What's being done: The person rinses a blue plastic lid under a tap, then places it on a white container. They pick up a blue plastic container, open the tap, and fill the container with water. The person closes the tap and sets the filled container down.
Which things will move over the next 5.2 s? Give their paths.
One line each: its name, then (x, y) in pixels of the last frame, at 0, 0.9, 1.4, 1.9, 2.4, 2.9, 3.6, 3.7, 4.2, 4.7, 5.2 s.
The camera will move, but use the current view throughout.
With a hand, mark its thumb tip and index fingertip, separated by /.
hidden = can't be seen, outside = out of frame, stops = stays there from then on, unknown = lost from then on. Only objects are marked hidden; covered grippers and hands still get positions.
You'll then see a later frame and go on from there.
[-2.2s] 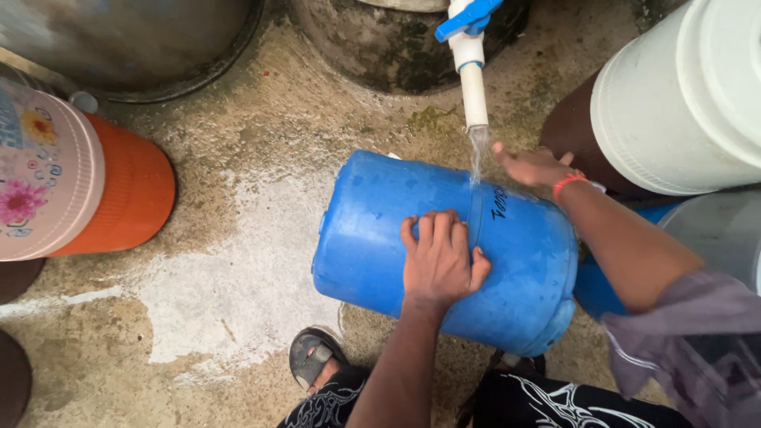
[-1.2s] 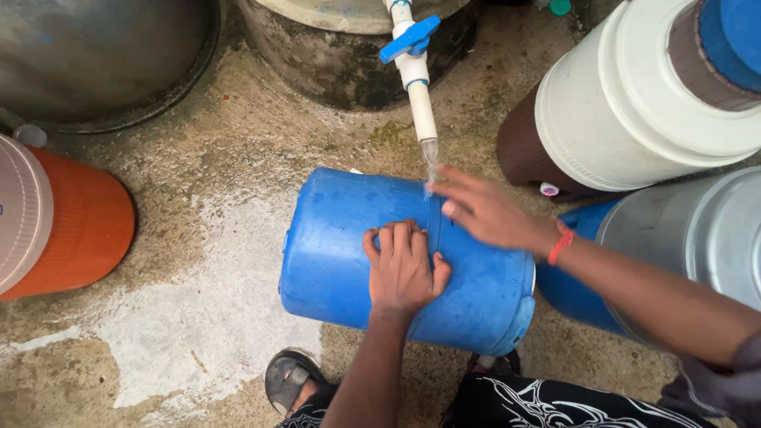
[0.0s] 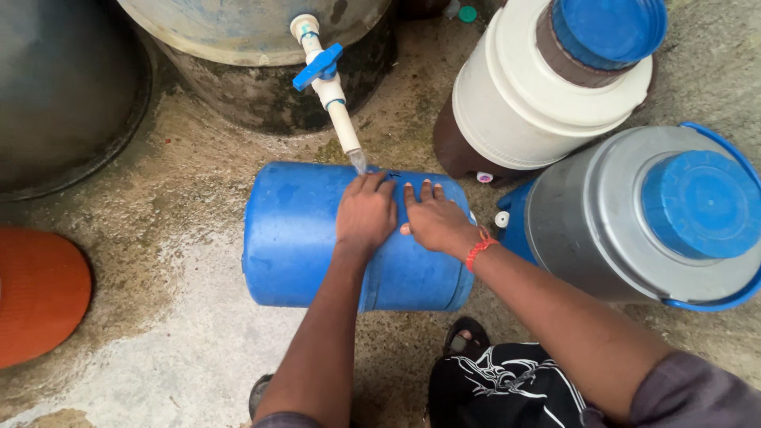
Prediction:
blue plastic water jug: (359, 237) (354, 245) (342, 257) (356, 238) (347, 241) (354, 239) (361, 234) (365, 231) (374, 225) (365, 227) (362, 227)
left hand: (391, 198)/(389, 180) (390, 181)/(369, 177) (306, 168)/(252, 157) (367, 179)/(359, 165) (319, 155)/(289, 135) (390, 180)/(383, 166) (279, 166)/(248, 201) (313, 159)/(264, 171) (385, 172)/(377, 142) (325, 151)/(282, 156) (374, 158)/(331, 129)
right hand: (397, 229)/(407, 179) (393, 260)/(403, 243) (366, 249)/(384, 243) (377, 215)/(392, 178) (359, 239)/(370, 202) (378, 216)/(395, 192) (394, 209)/(394, 176) (406, 210)/(393, 169) (412, 215)/(412, 170) (403, 220)/(397, 173) (402, 223)/(396, 175)

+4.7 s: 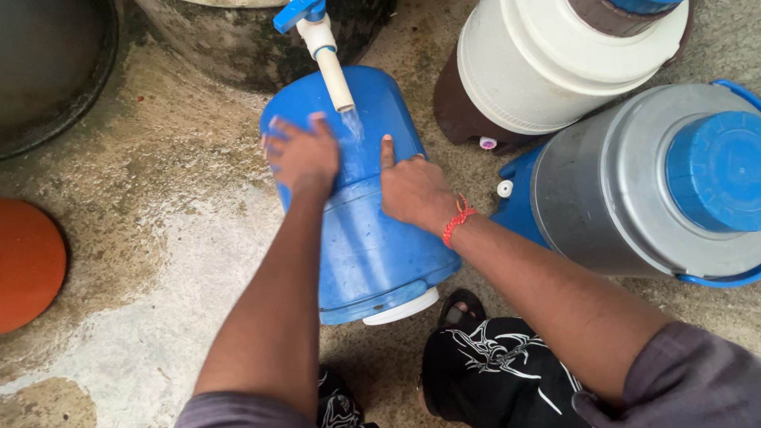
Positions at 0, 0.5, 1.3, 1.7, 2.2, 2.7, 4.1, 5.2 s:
blue plastic water jug: (358, 195) (355, 194) (355, 194) (356, 194) (373, 190) (393, 181) (302, 209) (254, 206)
left hand: (315, 111)/(267, 115) (368, 118)/(320, 84) (356, 119)/(309, 99) (359, 116)/(300, 88) (281, 144)/(289, 181) (378, 114)/(318, 97) (341, 122)/(291, 82) (337, 182)/(314, 104)
right hand: (400, 188)/(394, 136) (399, 191)/(393, 138) (397, 195)/(390, 138) (398, 190)/(392, 138) (431, 159)/(419, 136) (374, 183)/(386, 131) (361, 189)/(365, 154) (383, 201)/(393, 154)

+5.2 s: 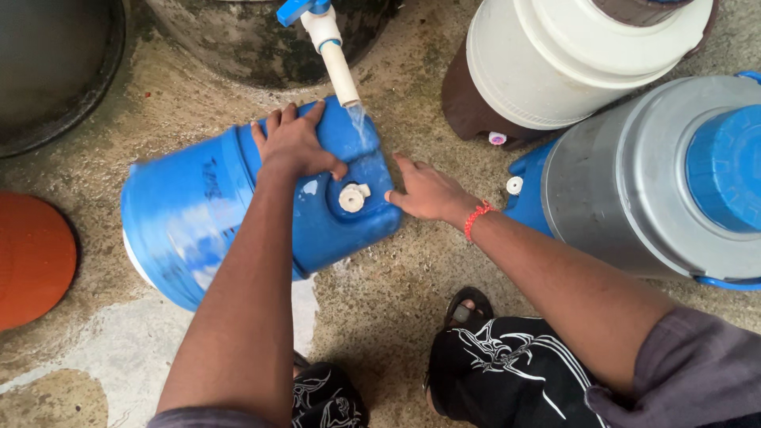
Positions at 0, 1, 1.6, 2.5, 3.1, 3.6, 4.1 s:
blue plastic water jug: (259, 202) (252, 167) (252, 168) (244, 171) stops
left hand: (343, 178)/(320, 98) (320, 129)/(300, 106) (309, 116)/(303, 110) (359, 144)/(360, 111) (355, 165)/(363, 114) (342, 135)/(330, 103) (347, 144)/(330, 95)
right hand: (389, 197)/(400, 149) (327, 175)/(321, 136) (348, 174)/(335, 149) (345, 182)/(340, 164) (349, 166)/(343, 162) (350, 175)/(345, 163) (346, 177)/(341, 163)

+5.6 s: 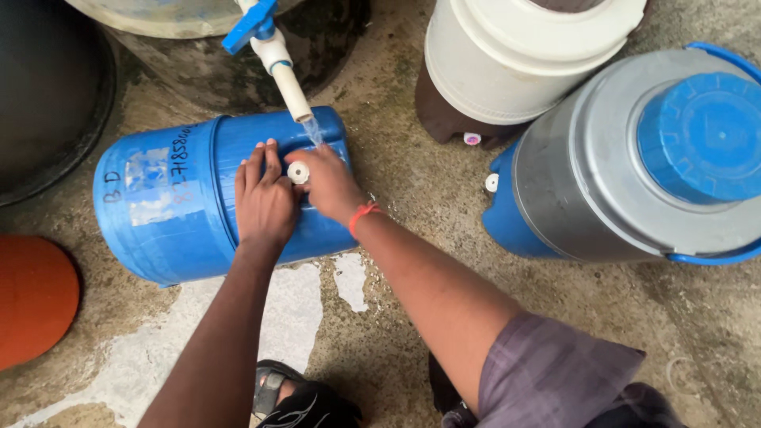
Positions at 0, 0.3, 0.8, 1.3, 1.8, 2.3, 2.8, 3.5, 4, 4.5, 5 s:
blue plastic water jug: (226, 195) (227, 197) (227, 202) (227, 203) (228, 202) (231, 204) (232, 206) (236, 206) (234, 203) (245, 216) (252, 222)
left hand: (300, 190)/(284, 179) (324, 179)/(327, 152) (329, 162)/(309, 167) (311, 188)/(314, 165) (318, 179)/(294, 168) (292, 177)/(291, 163) (300, 187)/(299, 173) (303, 185)/(301, 180) (290, 172)/(290, 155) (130, 194)/(83, 218) (87, 230)/(117, 258)
right hand: (305, 177)/(294, 153) (328, 169)/(326, 163) (329, 158)/(329, 149) (314, 161)/(307, 154) (317, 167)/(323, 169) (307, 170)/(309, 168) (318, 148)/(314, 117) (327, 152)/(320, 121) (328, 150)/(336, 115) (353, 191)/(356, 189) (351, 166)/(363, 185)

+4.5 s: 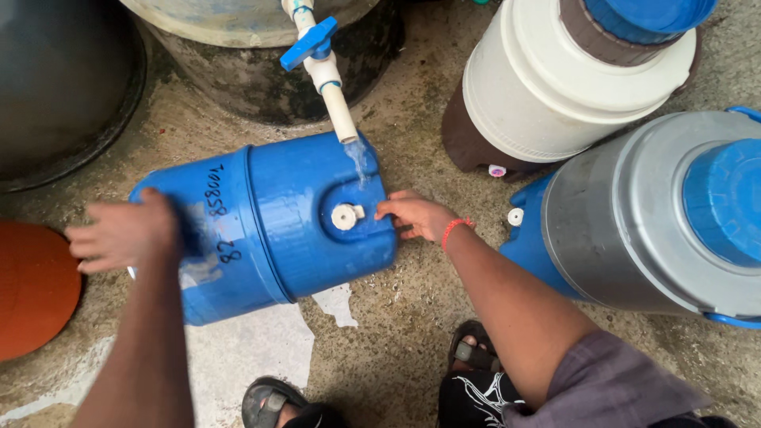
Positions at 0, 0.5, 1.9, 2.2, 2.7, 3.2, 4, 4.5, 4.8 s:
blue plastic water jug: (262, 226) (269, 233) (290, 231) (289, 238) (287, 231) (281, 214) (282, 211) (290, 225) (291, 218)
left hand: (150, 193)/(99, 214) (103, 227)/(126, 256) (361, 168)/(349, 163) (384, 163)/(371, 141) (347, 188)/(311, 161) (318, 162)/(309, 148) (329, 153)/(315, 139) (336, 186)/(317, 164) (340, 165)/(317, 137)
right hand: (373, 212)/(375, 209) (373, 186)/(382, 206) (370, 179)/(367, 159) (391, 175)/(400, 161) (372, 163)/(388, 142) (327, 233)/(340, 186) (342, 216)/(348, 178) (373, 167)/(388, 148) (373, 165)/(391, 137)

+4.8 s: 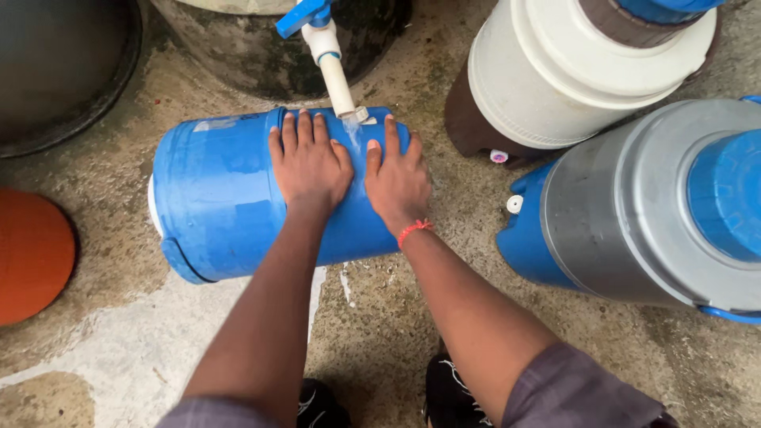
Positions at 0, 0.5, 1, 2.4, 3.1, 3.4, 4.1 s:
blue plastic water jug: (287, 194) (284, 196) (279, 197) (272, 167) (279, 165) (282, 164) (281, 187)
left hand: (339, 141)/(315, 111) (360, 137)/(334, 110) (370, 134)/(351, 120) (270, 136)/(245, 106) (275, 131)/(251, 103) (279, 133)/(251, 106) (353, 135)/(321, 101)
right hand: (372, 143)/(392, 115) (394, 142)/(417, 128) (410, 135)/(406, 139) (296, 183)/(297, 138) (288, 174)/(286, 130) (388, 114)/(410, 96) (406, 155)/(414, 157)

